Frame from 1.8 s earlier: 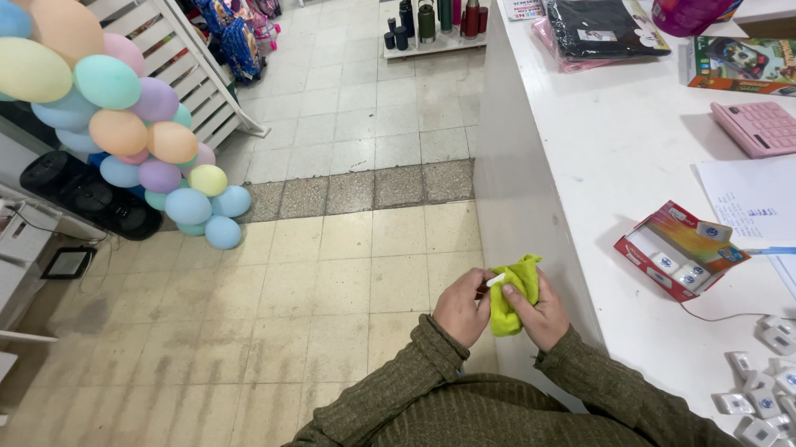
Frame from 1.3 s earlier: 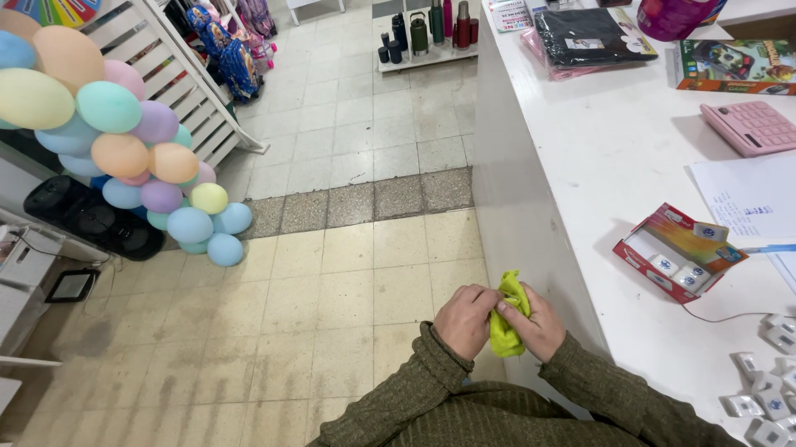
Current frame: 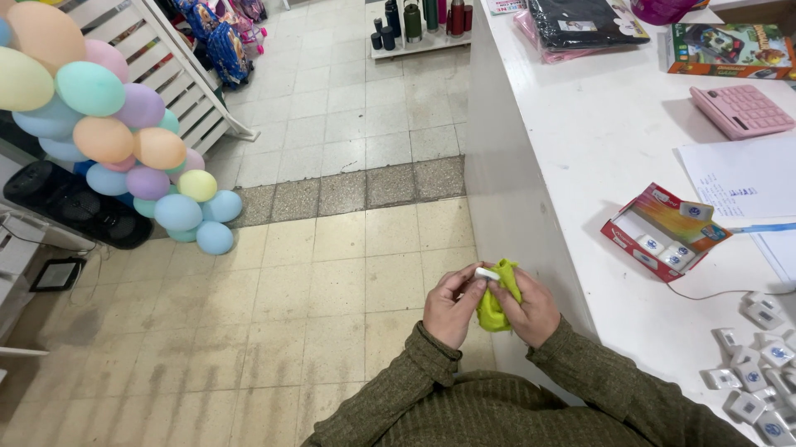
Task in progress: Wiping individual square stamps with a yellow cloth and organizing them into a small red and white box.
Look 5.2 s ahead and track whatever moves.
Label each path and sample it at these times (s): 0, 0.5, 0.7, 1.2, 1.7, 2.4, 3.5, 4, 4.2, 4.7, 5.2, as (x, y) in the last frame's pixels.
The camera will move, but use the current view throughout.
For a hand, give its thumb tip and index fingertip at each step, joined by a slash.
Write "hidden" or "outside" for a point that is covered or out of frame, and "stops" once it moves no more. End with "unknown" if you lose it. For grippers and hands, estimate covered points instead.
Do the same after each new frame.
yellow cloth: (498, 297) (515, 288) (507, 297) (524, 295) (552, 277) (655, 296) (728, 335) (729, 310) (716, 302) (722, 304) (622, 272)
white square stamp: (488, 274) (484, 276) (483, 296) (513, 277) (541, 250) hidden hidden hidden hidden hidden hidden
white square stamp: hidden hidden hidden hidden hidden hidden hidden (753, 289) (733, 281) (696, 262) (627, 270)
left hand: (483, 283)/(481, 264) (489, 282)/(485, 269) (493, 291)/(498, 280) (508, 281)/(512, 271) (539, 259)/(541, 246) (677, 230)/(670, 232) (695, 266)/(691, 264) (714, 261)/(719, 270) (722, 270)/(724, 280) (689, 255)/(694, 256) (609, 262)/(623, 257)
right hand: (489, 284)/(488, 281) (520, 272)/(508, 268) (500, 284)/(501, 277) (529, 267)/(519, 263) (546, 271)/(553, 260) (661, 292)/(670, 281) (752, 338)/(789, 329) (752, 313)/(765, 291) (723, 296)/(726, 278) (748, 301)/(758, 287) (635, 271)/(638, 257)

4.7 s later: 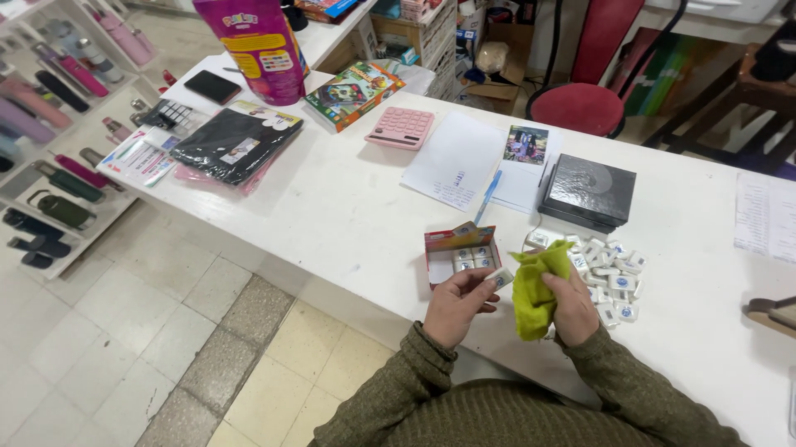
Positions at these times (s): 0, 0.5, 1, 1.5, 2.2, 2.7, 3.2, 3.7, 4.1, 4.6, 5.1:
yellow cloth: (537, 287) (475, 330) (480, 369) (490, 369) (446, 407) (425, 445) (439, 388) (499, 299) (522, 295) (523, 298) (528, 292)
white square stamp: (500, 278) (480, 336) (456, 406) (458, 403) hidden hidden (413, 389) (455, 283) (471, 270) hidden hidden
left hand: (494, 282)/(493, 271) (460, 333)/(461, 314) (474, 392)/(464, 377) (472, 417)/(448, 404) (432, 415)/(420, 401) outside/(392, 443) (421, 393)/(410, 378) (455, 291)/(447, 278) (464, 273)/(459, 272) (459, 274)/(457, 284) (505, 266)/(497, 272)
right hand: (547, 275)/(536, 254) (480, 322)/(470, 309) (477, 372)/(466, 350) (491, 362)/(465, 346) (450, 407)/(431, 392) outside/(411, 424) (429, 385)/(432, 381) (497, 298)/(496, 289) (520, 289)/(520, 277) (523, 295)/(520, 282) (518, 294)/(522, 271)

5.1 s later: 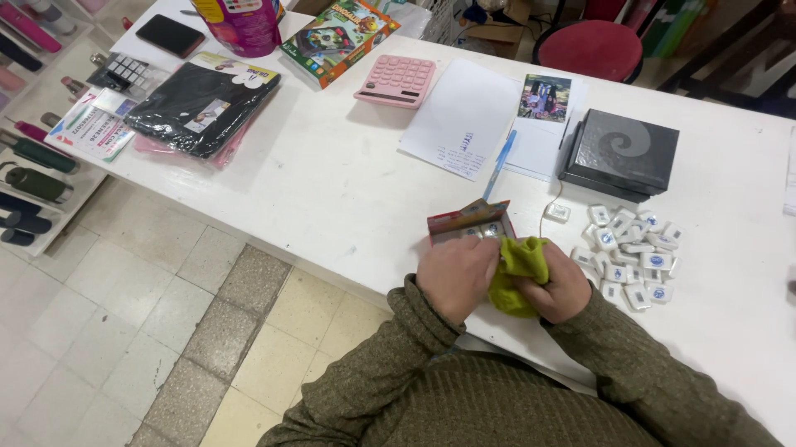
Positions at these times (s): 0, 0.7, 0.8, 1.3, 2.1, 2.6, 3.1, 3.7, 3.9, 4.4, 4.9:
yellow cloth: (519, 273) (647, 304) (639, 305) (474, 336) (360, 427) (377, 443) outside outside (416, 426) (493, 340) (552, 290)
white square stamp: hidden (578, 253) (575, 254) (489, 330) outside outside outside (394, 421) (411, 391) (447, 327) (521, 291)
left hand: (492, 250)/(484, 256) (573, 256)/(573, 241) (566, 259)/(566, 245) (466, 337)/(454, 315) outside outside outside outside (410, 436)/(382, 403) (462, 344)/(457, 306) (511, 287)/(514, 280)
right hand: (508, 276)/(512, 250) (630, 299)/(659, 279) (624, 301)/(652, 278) (473, 350)/(469, 324) (373, 427)/(351, 411) outside/(358, 424) outside/(353, 437) outside (422, 427)/(392, 417) (493, 341)/(494, 325) (548, 280)/(545, 269)

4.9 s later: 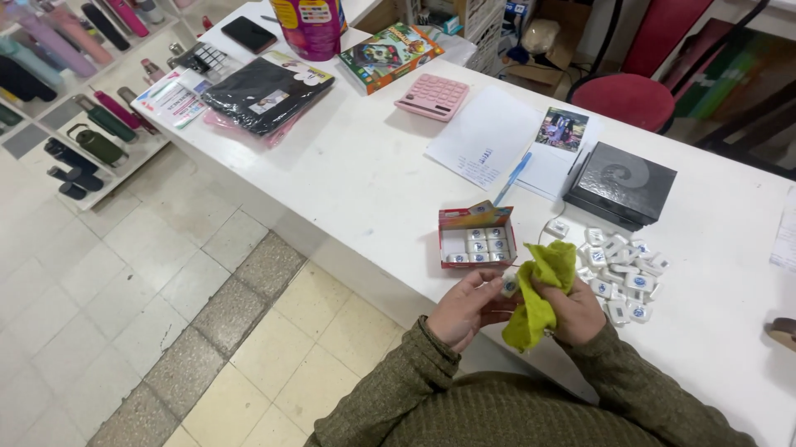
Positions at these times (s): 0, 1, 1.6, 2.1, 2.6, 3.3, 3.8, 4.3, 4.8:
yellow cloth: (539, 293) (463, 306) (433, 334) (487, 317) (507, 298) (510, 303) (534, 322) (583, 304) (524, 304)
small red and white box: (476, 237) (476, 237) (476, 237) (476, 237) (476, 237) (485, 239) (507, 262) (510, 259) (501, 256)
white square stamp: (509, 286) (437, 293) (403, 344) (461, 316) hidden hidden hidden hidden hidden
left hand: (500, 279)/(504, 275) (441, 302)/(433, 283) (419, 355)/(397, 332) (468, 325)/(459, 299) (458, 233)/(458, 229) (460, 243)/(459, 252) (475, 265)/(473, 277) (498, 267)/(498, 274) (497, 312)/(494, 292)
right hand: (536, 284)/(536, 274) (451, 276)/(444, 286) (420, 305)/(414, 320) (475, 301)/(467, 303) (516, 297)/(499, 272) (515, 297)/(502, 276) (546, 321)/(529, 297) (602, 304)/(589, 270) (513, 305)/(518, 280)

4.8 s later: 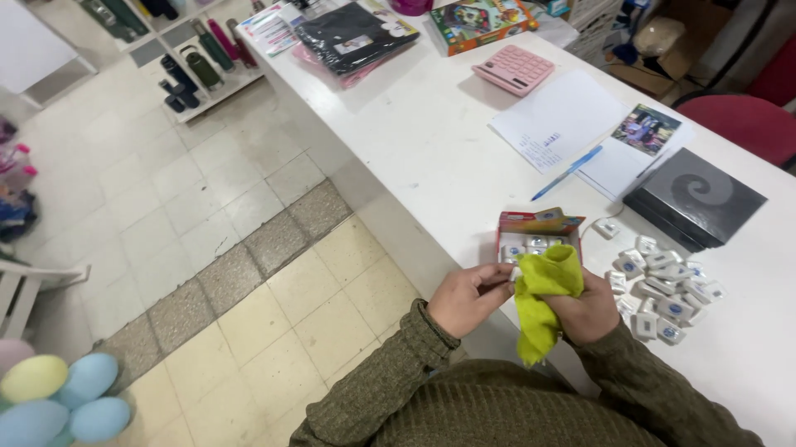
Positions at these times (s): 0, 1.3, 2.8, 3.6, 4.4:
yellow cloth: (544, 296) (437, 314) (490, 306) (538, 309) (539, 307)
white square stamp: (515, 273) (403, 316) (456, 280) hidden hidden
left hand: (512, 289)/(515, 271) (400, 322)/(398, 309) (458, 291)/(457, 274) (514, 233)/(513, 229) (512, 238)/(512, 240)
right hand: (532, 293)/(545, 271) (424, 297)/(423, 293) (478, 297)/(480, 283) (545, 304)/(540, 273) (543, 296)/(539, 273)

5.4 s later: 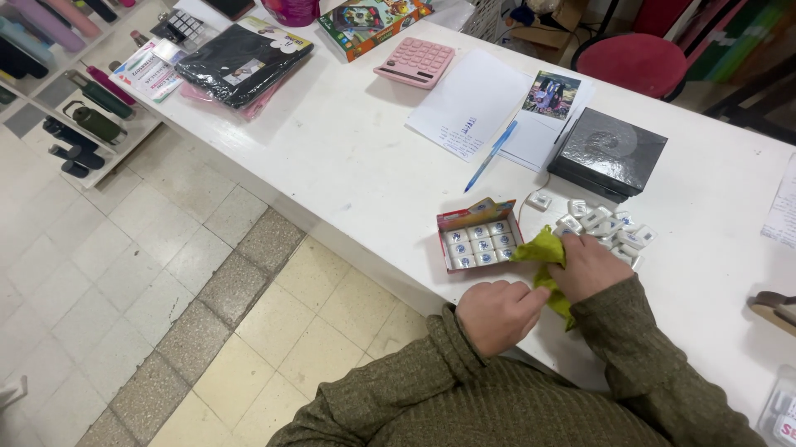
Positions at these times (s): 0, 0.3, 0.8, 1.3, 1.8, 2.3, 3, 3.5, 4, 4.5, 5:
yellow cloth: (545, 266) (552, 269) (535, 281) (533, 295) (470, 298) (424, 297) (424, 311) (482, 316) stops
white square stamp: hidden hidden (505, 254) (498, 279) hidden hidden hidden (442, 307) (440, 245) hidden hidden
left hand: (538, 297)/(537, 290) (518, 276)/(516, 263) (499, 263)/(502, 247) (499, 292)/(498, 271) (453, 287)/(460, 271) (399, 301)/(408, 276) (400, 330)/(391, 320) (451, 319)/(446, 303) (441, 248)/(441, 236) (449, 233)/(446, 231) (455, 234)/(452, 234)
right hand: (551, 265)/(567, 244) (548, 264)/(561, 234) (506, 265)/(515, 250) (506, 284)/(516, 271) (477, 309)/(469, 272) (423, 295)/(419, 273) (406, 321)/(405, 304) (482, 317)/(466, 294) (499, 307)/(472, 279) stops

